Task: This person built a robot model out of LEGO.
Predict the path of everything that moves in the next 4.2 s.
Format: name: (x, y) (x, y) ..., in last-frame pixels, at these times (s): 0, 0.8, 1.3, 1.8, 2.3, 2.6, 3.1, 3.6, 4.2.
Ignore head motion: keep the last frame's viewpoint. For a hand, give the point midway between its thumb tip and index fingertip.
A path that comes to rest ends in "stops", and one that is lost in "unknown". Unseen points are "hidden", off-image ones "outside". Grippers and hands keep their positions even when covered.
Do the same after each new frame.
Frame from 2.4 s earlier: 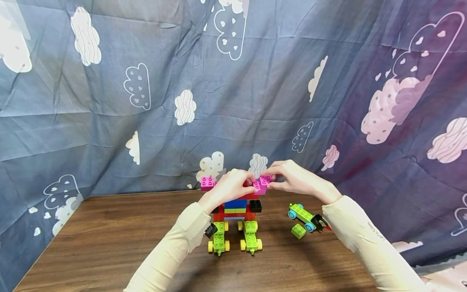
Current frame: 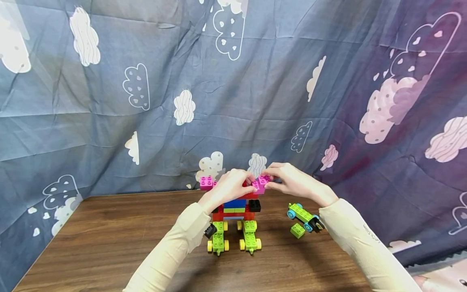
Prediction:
left hand: (263, 187) (261, 184) (242, 180) (228, 181) (220, 184) stops
right hand: (270, 183) (271, 183) (272, 183) (276, 182) (288, 186) (300, 192) (314, 206) (328, 213) (333, 221)

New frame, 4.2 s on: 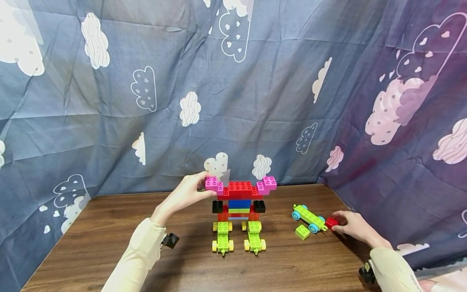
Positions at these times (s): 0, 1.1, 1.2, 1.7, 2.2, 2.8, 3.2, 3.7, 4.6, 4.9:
small red square brick: (332, 222) (323, 204) (319, 201) (301, 183) (279, 172) (259, 174) (249, 177) (242, 179) stops
right hand: (339, 222) (330, 205) (327, 202) (310, 184) (288, 173) (266, 175) (256, 178) (249, 181) stops

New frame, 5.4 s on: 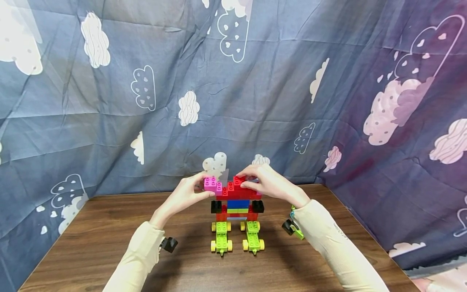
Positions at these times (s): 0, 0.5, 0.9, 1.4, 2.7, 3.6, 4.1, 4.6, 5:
right hand: (246, 182) (247, 183) (246, 182) (246, 184) (246, 185) (268, 177) (292, 202) (302, 230) (301, 236)

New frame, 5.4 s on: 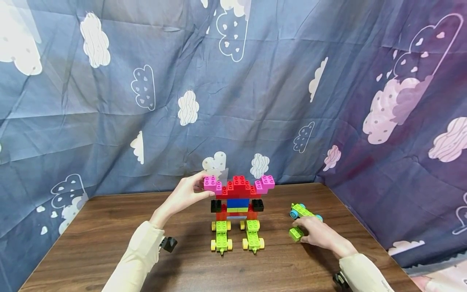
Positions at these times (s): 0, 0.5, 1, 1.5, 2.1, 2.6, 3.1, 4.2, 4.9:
small lime green square brick: (296, 234) (295, 235) (292, 217) (290, 199) (271, 181) (255, 175) (244, 175) (239, 176) (239, 176)
right hand: (304, 235) (303, 237) (301, 219) (299, 200) (279, 184) (264, 178) (252, 178) (245, 178) (246, 179)

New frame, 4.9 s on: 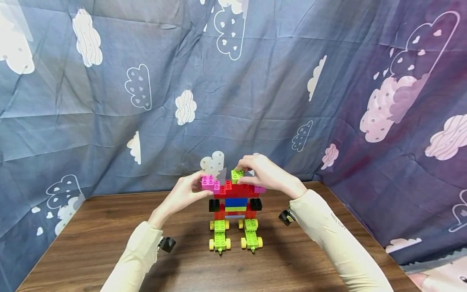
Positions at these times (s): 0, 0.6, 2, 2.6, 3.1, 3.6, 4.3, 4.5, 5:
right hand: (245, 179) (244, 176) (247, 176) (270, 167) (292, 177) (303, 197) (310, 213) stops

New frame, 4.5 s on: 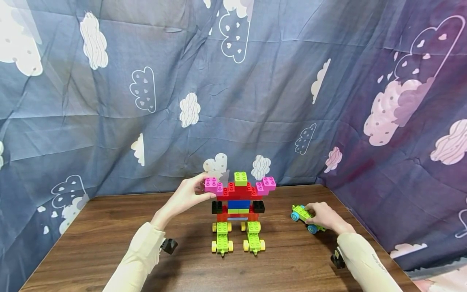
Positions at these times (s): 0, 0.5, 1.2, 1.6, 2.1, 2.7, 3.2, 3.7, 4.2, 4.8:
lime green car base with blue wheels: (306, 217) (308, 217) (313, 201) (310, 186) (297, 174) (272, 171) (252, 172) (244, 173) stops
right hand: (313, 217) (314, 215) (318, 198) (314, 183) (299, 171) (273, 167) (254, 170) (247, 171) stops

